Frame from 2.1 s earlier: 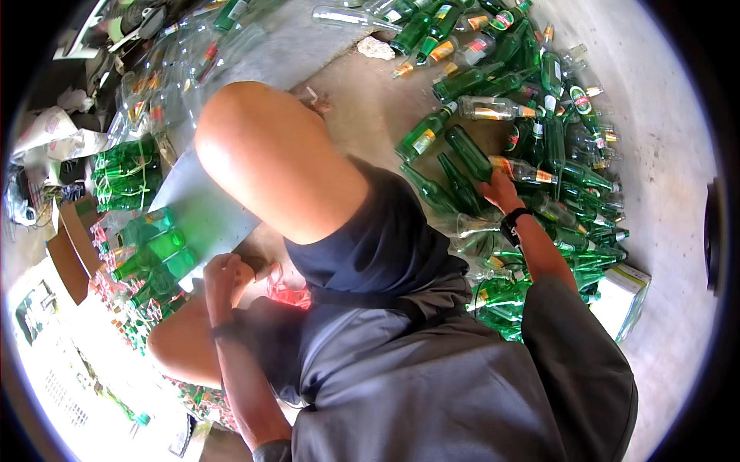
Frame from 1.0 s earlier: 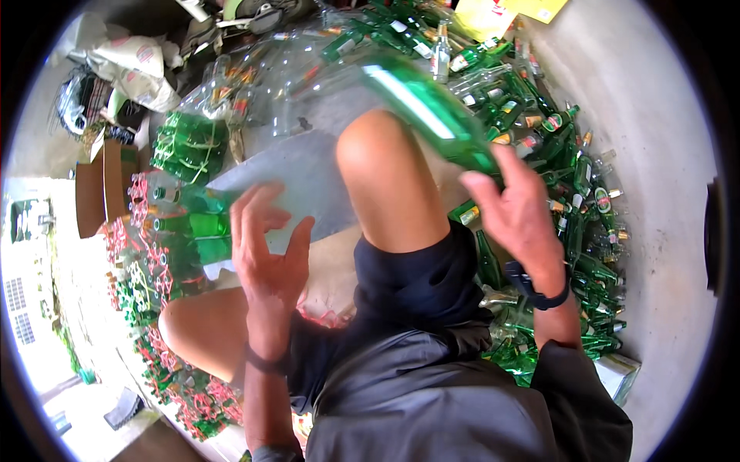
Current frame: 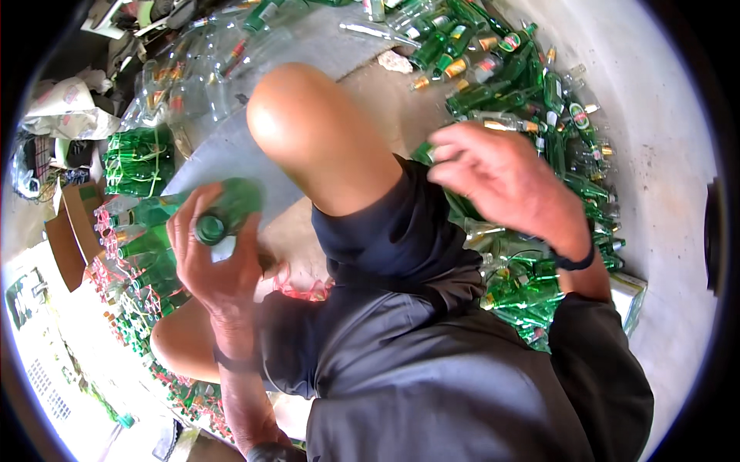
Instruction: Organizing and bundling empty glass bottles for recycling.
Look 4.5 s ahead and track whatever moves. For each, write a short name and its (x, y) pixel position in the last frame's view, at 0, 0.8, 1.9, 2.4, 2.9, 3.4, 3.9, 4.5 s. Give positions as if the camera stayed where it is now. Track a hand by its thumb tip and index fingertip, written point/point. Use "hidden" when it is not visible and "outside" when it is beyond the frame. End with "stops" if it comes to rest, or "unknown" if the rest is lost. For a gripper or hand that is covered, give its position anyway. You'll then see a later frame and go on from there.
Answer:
green glass bottle: (229, 210) (197, 216) (186, 213) (189, 220) stops
green glass bottle: (460, 204) (460, 204) (460, 204) (463, 191) (464, 186) (472, 184) (485, 186) (492, 185)
left hand: (250, 217)/(221, 191) (193, 216)/(180, 208) (180, 210)/(170, 208) (179, 219)/(170, 218) stops
right hand: (436, 176)/(443, 146) (599, 79)/(578, 68) (502, 207)/(506, 201) (465, 180)/(467, 171) (459, 179)/(461, 172) (470, 175)/(471, 170) (483, 177)/(489, 170) (491, 181)/(500, 172)

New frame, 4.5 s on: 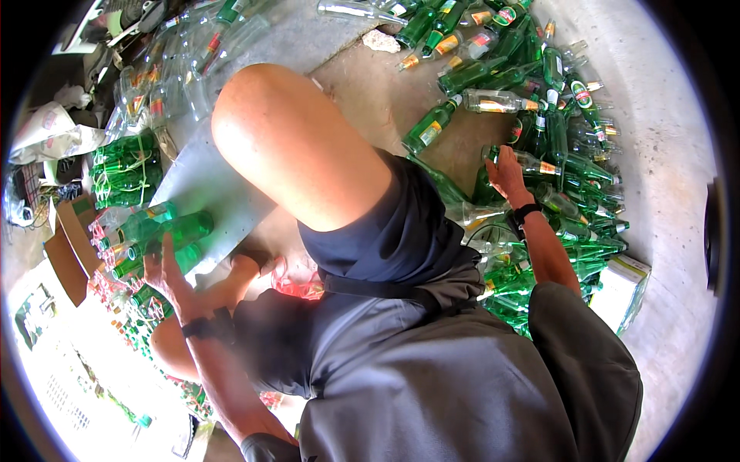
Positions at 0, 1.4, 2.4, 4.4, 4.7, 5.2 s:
green glass bottle: (179, 231) (182, 235) (173, 246) (182, 258) stops
green glass bottle: (488, 178) (459, 78) (88, 128) (153, 249) (164, 245) (161, 240)
left hand: (166, 234)/(157, 231) (175, 233)/(170, 246) (174, 252)/(168, 256) (185, 257)/(172, 264) (190, 259)/(178, 266) (187, 269)/(176, 272)
right hand: (488, 161)/(498, 152) (549, 59)/(556, 37) unknown

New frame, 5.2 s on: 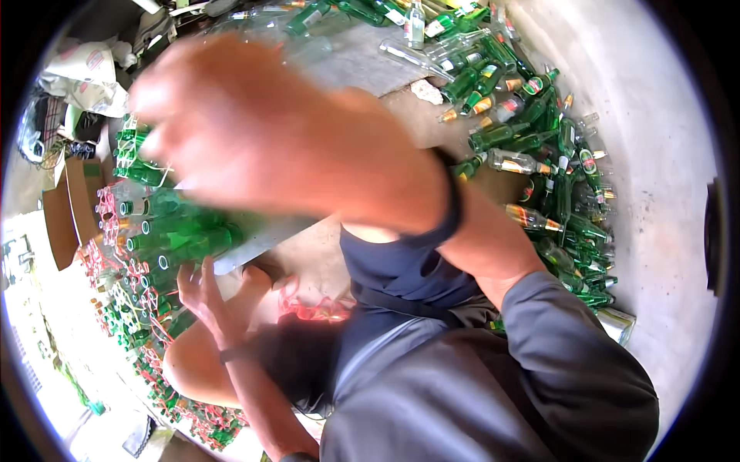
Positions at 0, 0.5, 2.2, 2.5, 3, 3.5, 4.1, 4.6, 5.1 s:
green glass bottle: hidden (467, 239) (460, 223) (471, 230) (475, 232) (481, 229) (483, 216) (488, 231) (496, 261)
left hand: (216, 260)/(200, 260) (238, 280)/(208, 266) (252, 273)/(237, 264) (256, 269)/(244, 262) (260, 272)/(245, 261) (260, 272)/(247, 263) (261, 272)/(248, 261) (261, 263)/(251, 256) (260, 263)/(252, 257)
right hand: (166, 148)/(168, 133) (459, 153)/(464, 160) (458, 223)/(460, 208) (460, 243)/(457, 233) (472, 247)/(466, 233) (477, 237)/(480, 224) (486, 221)/(492, 207) (489, 236)/(494, 221) (497, 266)/(501, 252)

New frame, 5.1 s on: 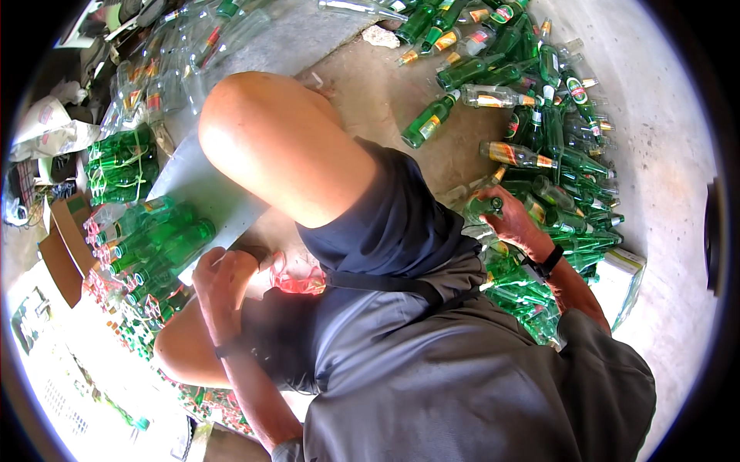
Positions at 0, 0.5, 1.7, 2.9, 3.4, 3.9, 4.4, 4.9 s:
green glass bottle: (482, 208) (486, 195) outside (139, 180) (153, 185) (154, 189) (157, 183) (160, 184)
left hand: (230, 254)/(224, 249) (232, 253)/(226, 249) (229, 245)/(221, 237) (230, 243)/(224, 240) (215, 245)/(206, 254) (211, 246)/(194, 263) (210, 240)/(187, 273) (215, 235)/(186, 272)
right hand: (483, 215)/(485, 198) (489, 203)/(491, 187) outside (119, 198)/(108, 177) (128, 206)/(120, 182) (140, 211)/(135, 183) (165, 191)/(148, 182) (167, 185)/(149, 183)

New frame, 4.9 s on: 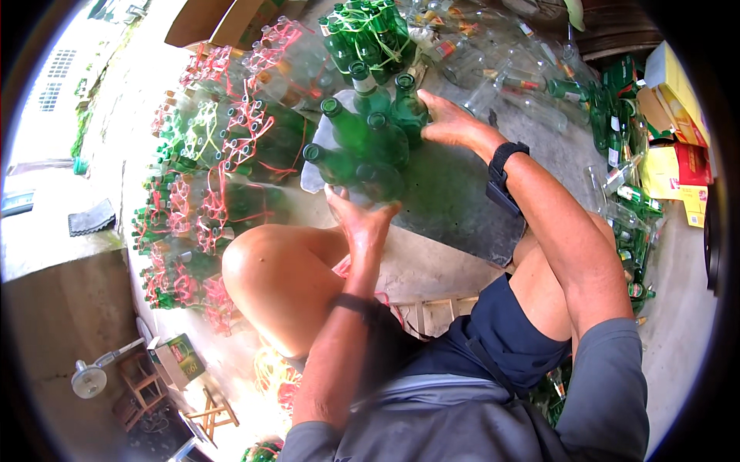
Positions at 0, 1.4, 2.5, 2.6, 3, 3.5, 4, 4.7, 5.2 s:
green bottle with yellow label: (565, 313) (565, 313) (565, 313) (565, 313) (542, 301) (537, 306) (562, 299) (644, 211) (593, 209)
left hand: (393, 202)/(326, 181) (394, 205)/(328, 185) (373, 228)/(359, 205) (378, 229)/(368, 209) (396, 245)/(383, 226) (397, 245)/(384, 228) (415, 242)/(402, 228) (597, 234)/(570, 154) (607, 189)/(599, 169)
right hand: (428, 128)/(411, 100) (420, 132)/(411, 108) (628, 257)/(625, 252) (603, 276)/(601, 276) (544, 292)/(541, 302) (539, 295)/(536, 299) (552, 302)/(556, 296) (625, 218)/(648, 181) (576, 219)/(593, 164)

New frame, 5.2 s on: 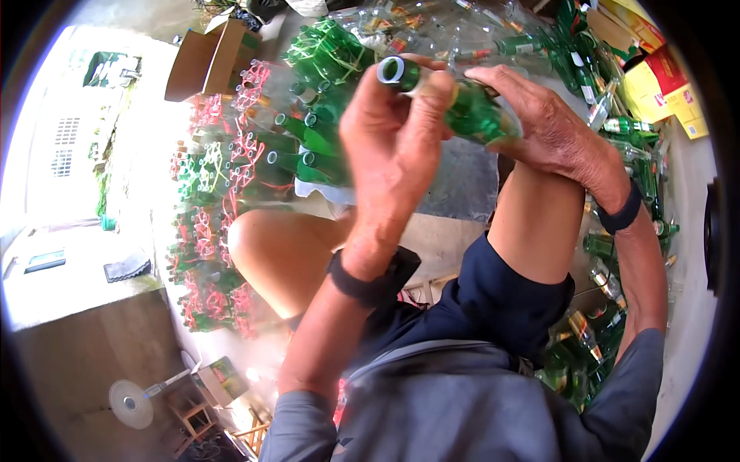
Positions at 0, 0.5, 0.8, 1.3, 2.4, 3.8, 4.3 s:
green bottle with yellow label: (460, 104) (350, 150) (356, 140) (373, 114) (377, 117) (379, 139) (379, 139)
clear bottle with orange label: (607, 284) (607, 284) (607, 284) (607, 284) (607, 284) (597, 282) (590, 281)
left hand: (443, 77)/(441, 69) (360, 142)/(359, 137) (364, 130)/(362, 129) (371, 97)/(368, 98) (365, 87)/(357, 88) (339, 171)/(324, 146) (359, 180)/(350, 157)
right hand: (500, 136)/(476, 75) (516, 179)/(510, 143) (518, 177)/(517, 147) (521, 181)/(522, 153) (520, 171)/(532, 162) (613, 305)/(618, 293) (601, 310)/(609, 303)

